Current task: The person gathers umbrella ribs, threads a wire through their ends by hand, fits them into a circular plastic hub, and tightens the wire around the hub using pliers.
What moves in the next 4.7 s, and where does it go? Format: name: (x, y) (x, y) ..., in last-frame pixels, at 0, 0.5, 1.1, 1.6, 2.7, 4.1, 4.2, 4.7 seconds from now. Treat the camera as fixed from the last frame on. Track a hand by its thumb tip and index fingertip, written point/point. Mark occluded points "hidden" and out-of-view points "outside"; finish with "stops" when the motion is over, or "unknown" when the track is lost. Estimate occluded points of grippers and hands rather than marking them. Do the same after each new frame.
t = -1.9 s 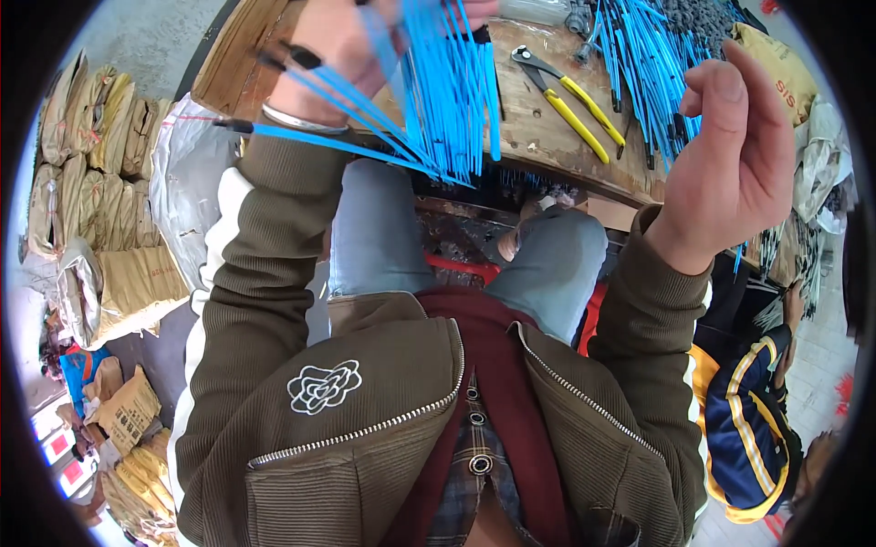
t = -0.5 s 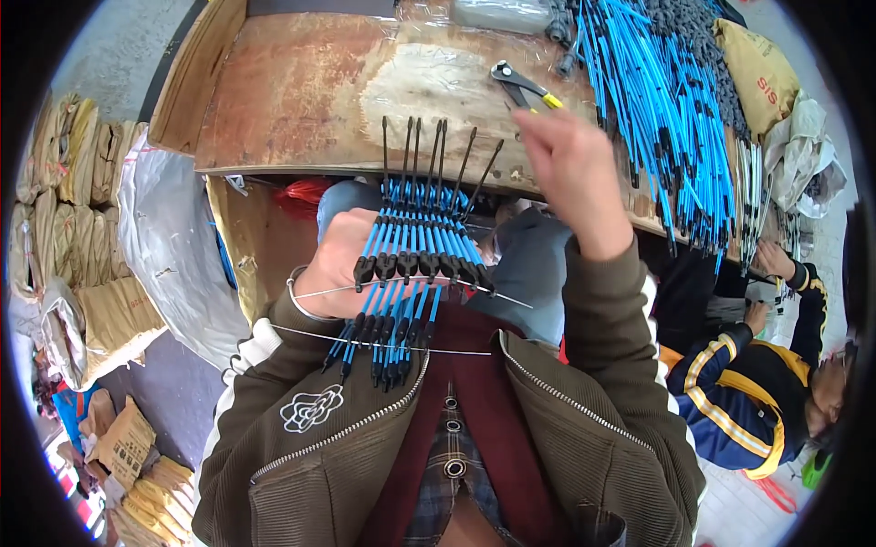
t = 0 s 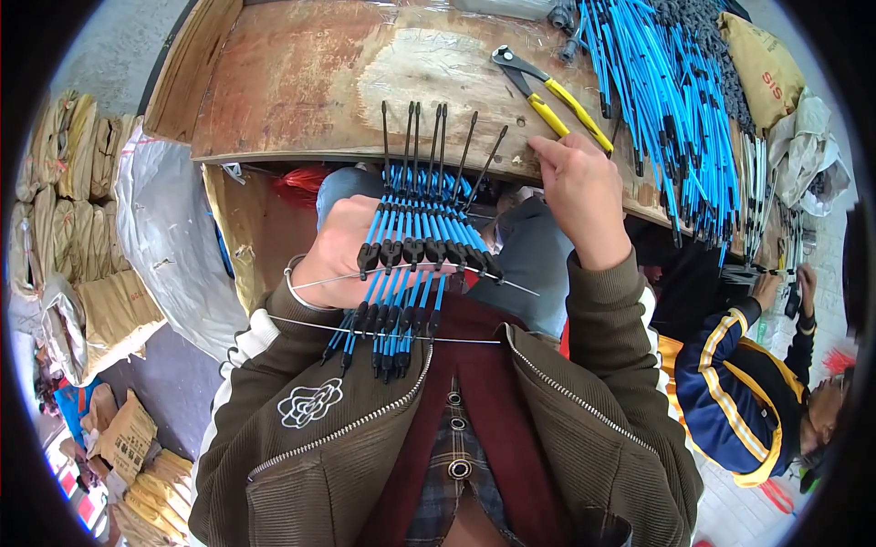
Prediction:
bundle of blue umbrella ribs: (418, 235) (417, 236) (405, 226) (397, 218) (399, 210) (398, 207) (401, 208) (393, 203)
left hand: (428, 270)/(423, 261) (423, 260)/(425, 255) (416, 241)/(429, 243) (388, 224)/(427, 229) (369, 219)/(426, 202) (384, 234)/(429, 199) (361, 217)/(426, 201) (380, 217)/(410, 222)

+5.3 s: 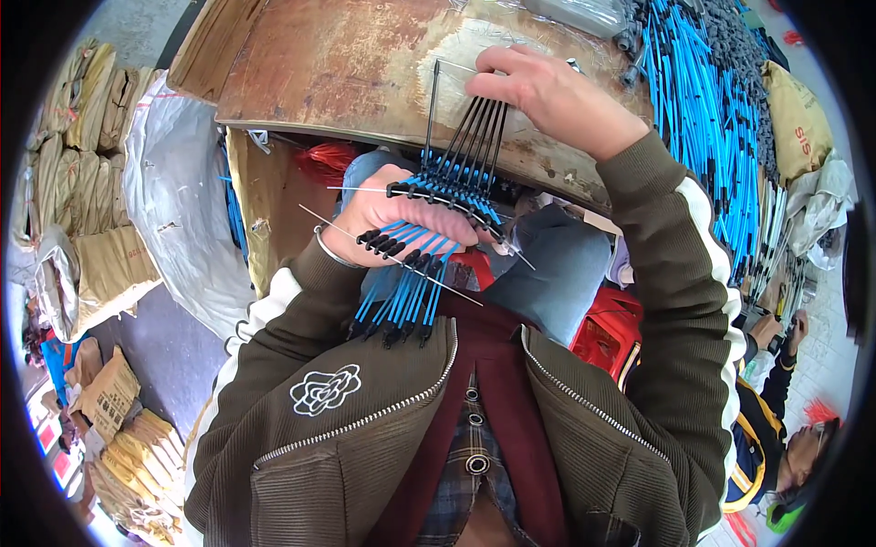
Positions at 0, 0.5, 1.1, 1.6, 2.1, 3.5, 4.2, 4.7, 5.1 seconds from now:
bundle of blue umbrella ribs: (438, 198) (440, 197) (436, 196) (432, 188) (465, 342) (501, 282) (506, 264) (493, 246) (508, 253)
thin metal wire: (465, 68) (465, 67) (460, 66) (445, 59) hidden (520, 239) (524, 210) (515, 201) (519, 215)
left hand: (436, 231)/(455, 223) (427, 233)/(460, 219) (423, 231)/(455, 220) (421, 227)/(452, 220) (456, 375)/(477, 368) (497, 260)/(504, 233) (494, 239)/(502, 219) (469, 221)/(481, 207) (448, 168)/(463, 119)
right hand: (513, 90)/(482, 84) (512, 89)/(483, 84) (509, 84)/(478, 83) (492, 75)/(454, 70) (511, 213)/(478, 210) (470, 278)/(508, 255) (475, 254)/(510, 239) (470, 250)/(499, 230) (484, 253)/(509, 233)

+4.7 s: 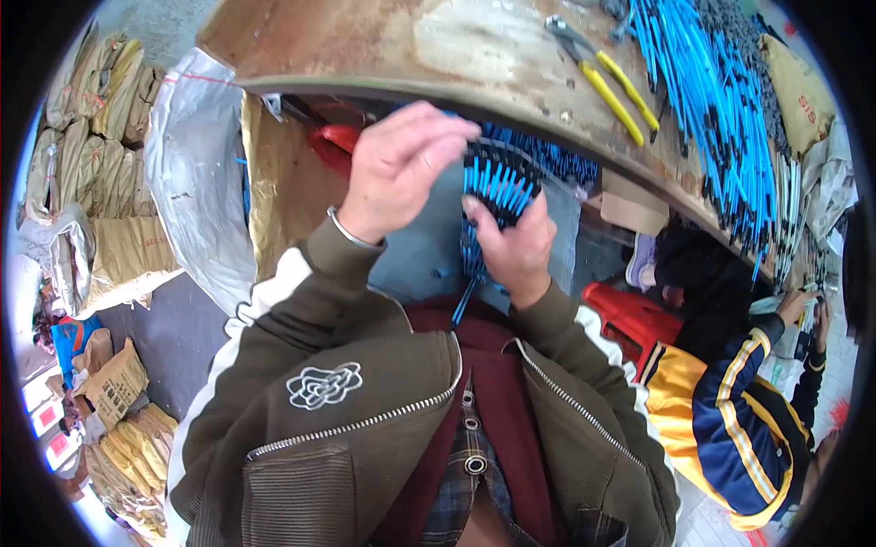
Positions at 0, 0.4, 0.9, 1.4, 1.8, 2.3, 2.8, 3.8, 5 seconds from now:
bundle of blue umbrella ribs: (493, 198) (510, 208) (514, 198) (500, 195) (505, 205) (506, 201) (505, 200) (501, 198) (466, 209)
gray circular plastic hub: hidden hidden hidden (452, 107) (469, 128) (474, 126) (480, 131) (477, 128) (444, 148)
thin metal wire: (513, 150) (520, 169) (520, 172) (514, 154) (517, 158) (527, 153) (524, 151) (519, 146) (480, 138)
left hand: (460, 149)/(471, 136) (437, 99)/(451, 59) outside (432, 101)/(453, 65) (450, 123)/(475, 86) (457, 123)/(484, 87) (456, 124)/(483, 92) (475, 166)/(477, 105) (436, 173)/(453, 124)
right hand: (470, 202)/(499, 181) (485, 208)/(511, 188) (489, 199)/(509, 186) (482, 199)/(506, 179) (485, 206)/(508, 185) (489, 203)/(512, 182) unknown

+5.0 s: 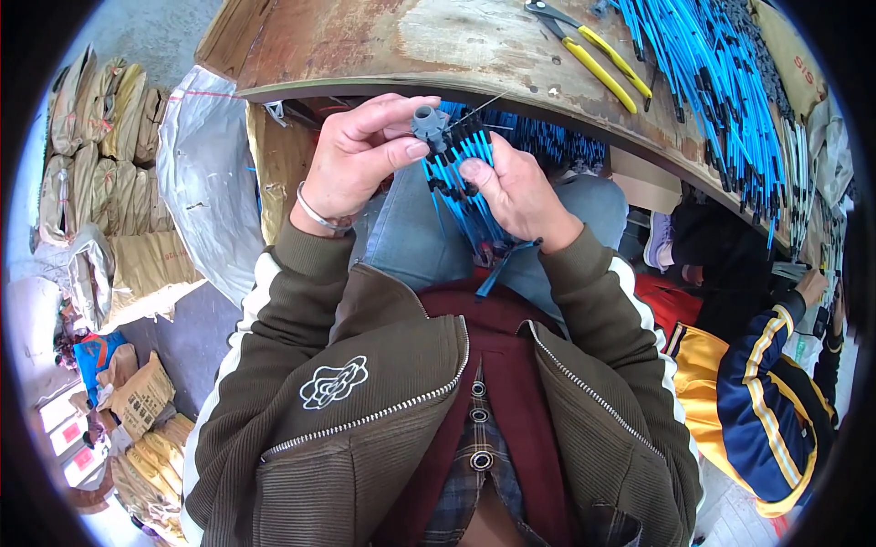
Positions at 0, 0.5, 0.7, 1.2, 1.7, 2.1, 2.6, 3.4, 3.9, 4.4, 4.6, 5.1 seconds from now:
bundle of blue umbrella ribs: (461, 185) (461, 178) (462, 165) (449, 177) (432, 189) (436, 200) (429, 201) (431, 207) (437, 206) (443, 223) (447, 224) (457, 245)
gray circular plastic hub: (431, 126) (439, 114) (444, 86) (415, 112) (397, 116) (399, 146) (382, 138) (388, 144) (387, 135) (406, 163) (422, 158) (441, 172)
yellow-handled pliers: (586, 46) (586, 46) (586, 46) (586, 46) (586, 46) (586, 46) (586, 46) (586, 46) (586, 46) (564, 38) (613, 19) (551, 175)
thin metal wire: (468, 114) (465, 103) (463, 104) (458, 105) (429, 99) (437, 132) (409, 126) hidden hidden hidden (452, 162) hidden
left hand: (426, 151)/(437, 102) (420, 122)/(437, 88) (438, 106)/(437, 83) (423, 132)/(413, 98) (421, 133)/(413, 99) (412, 164)/(415, 124) (423, 149)/(410, 120) (431, 149)/(431, 137) (423, 137)/(425, 138) (443, 174)/(453, 154) (459, 170)/(468, 135) (486, 218)/(480, 161)
right hand: (463, 161)/(468, 150) (458, 153)/(452, 148) (458, 125)/(475, 134) (451, 155)/(467, 156) (427, 160)/(450, 159) (440, 170)/(447, 163) (436, 175)/(440, 162) (432, 189)/(438, 174) (446, 177)/(450, 166) (576, 36)/(581, 17) (587, 38)/outside (559, 182)/(536, 144)

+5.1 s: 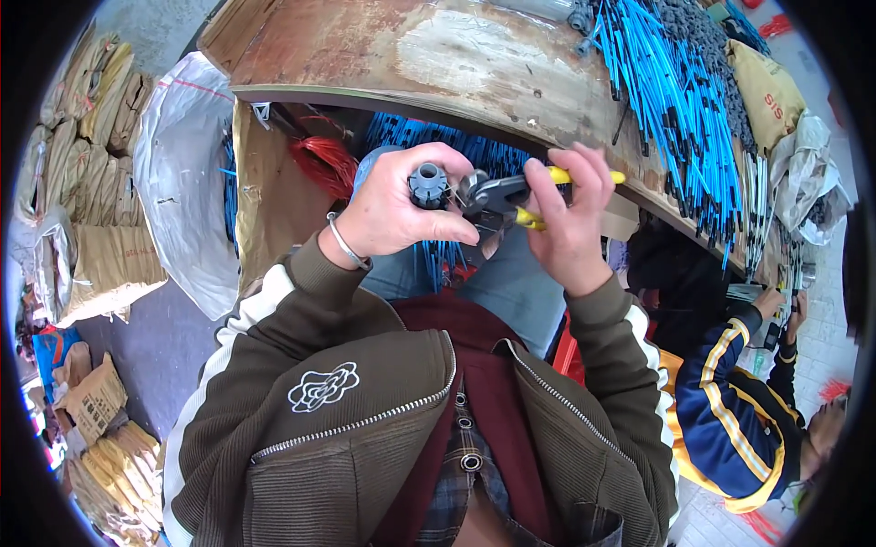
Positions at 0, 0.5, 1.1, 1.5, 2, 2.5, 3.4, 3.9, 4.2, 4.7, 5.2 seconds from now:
bundle of blue umbrella ribs: (438, 254) (455, 255) (441, 264) (431, 271) (450, 270) (450, 274) (449, 266) (441, 264) (460, 292) (457, 292) (461, 298)
gray circular plastic hub: (428, 185) (424, 192) (410, 208) (419, 208) (447, 212) (439, 216) (435, 202) (429, 196) (446, 226) (440, 236) (447, 233)
yellow-handled pliers: (527, 196) (522, 211) (505, 245) (512, 243) (525, 250) (525, 259) (545, 233) (514, 229) (513, 293) (511, 300) (515, 293)
left hand: (466, 231)/(466, 177) (467, 239)/(461, 187) (450, 266)/(458, 204) (461, 257)/(464, 204) (485, 254)/(488, 218) (479, 254)/(482, 225) (467, 252)/(476, 204) (463, 246)/(468, 192) (468, 284)/(488, 232) (457, 280)/(473, 235) (467, 290)/(483, 245)
right hand: (533, 203)/(518, 166) (542, 235)/(522, 190) (543, 301)/(527, 248) (557, 248)/(553, 188) (551, 292)/(537, 220) (556, 299)/(535, 265) (553, 249)/(571, 209) (553, 252)/(532, 217) (555, 331)/(522, 265) (539, 363)/(510, 310) (537, 353)/(518, 290)

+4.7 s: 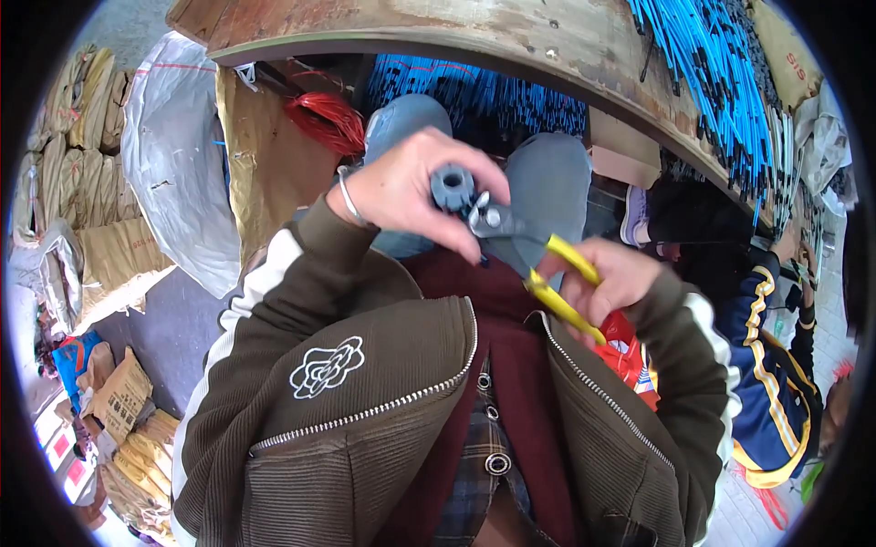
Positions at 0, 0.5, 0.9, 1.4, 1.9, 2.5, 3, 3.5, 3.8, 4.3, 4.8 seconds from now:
bundle of blue umbrella ribs: (476, 250) (482, 257) (464, 244) (470, 249) (469, 242) (466, 236) (472, 239) (470, 240) (473, 250) (467, 242) (474, 241)
gray circular plastic hub: (453, 187) (461, 183) (467, 177) (461, 171) (467, 161) (458, 151) (459, 167) (439, 163) (440, 179) (431, 165) (440, 172)
yellow-handled pliers: (537, 257) (541, 249) (549, 222) (564, 205) (569, 196) (566, 195) (559, 204) (550, 202) (566, 210) (537, 218) (548, 219)
left hand: (475, 237)/(491, 185) (488, 248)/(504, 195) (500, 236)/(504, 185) (494, 239)/(499, 184) (505, 226)/(507, 165) (498, 216)/(505, 160) (491, 222)/(499, 174) (477, 217)/(482, 168) (478, 233)/(486, 188) (473, 227)/(484, 173) (478, 227)/(486, 179)
right hand: (569, 328)/(535, 268) (567, 317)/(542, 245) (584, 278)/(564, 191) (642, 249)/(596, 175) (636, 230)/(612, 166) (630, 232)/(605, 164) (599, 230)/(586, 187) (587, 234)/(587, 207) (608, 238)/(612, 211) (547, 254)/(543, 250) (568, 252)/(567, 254)

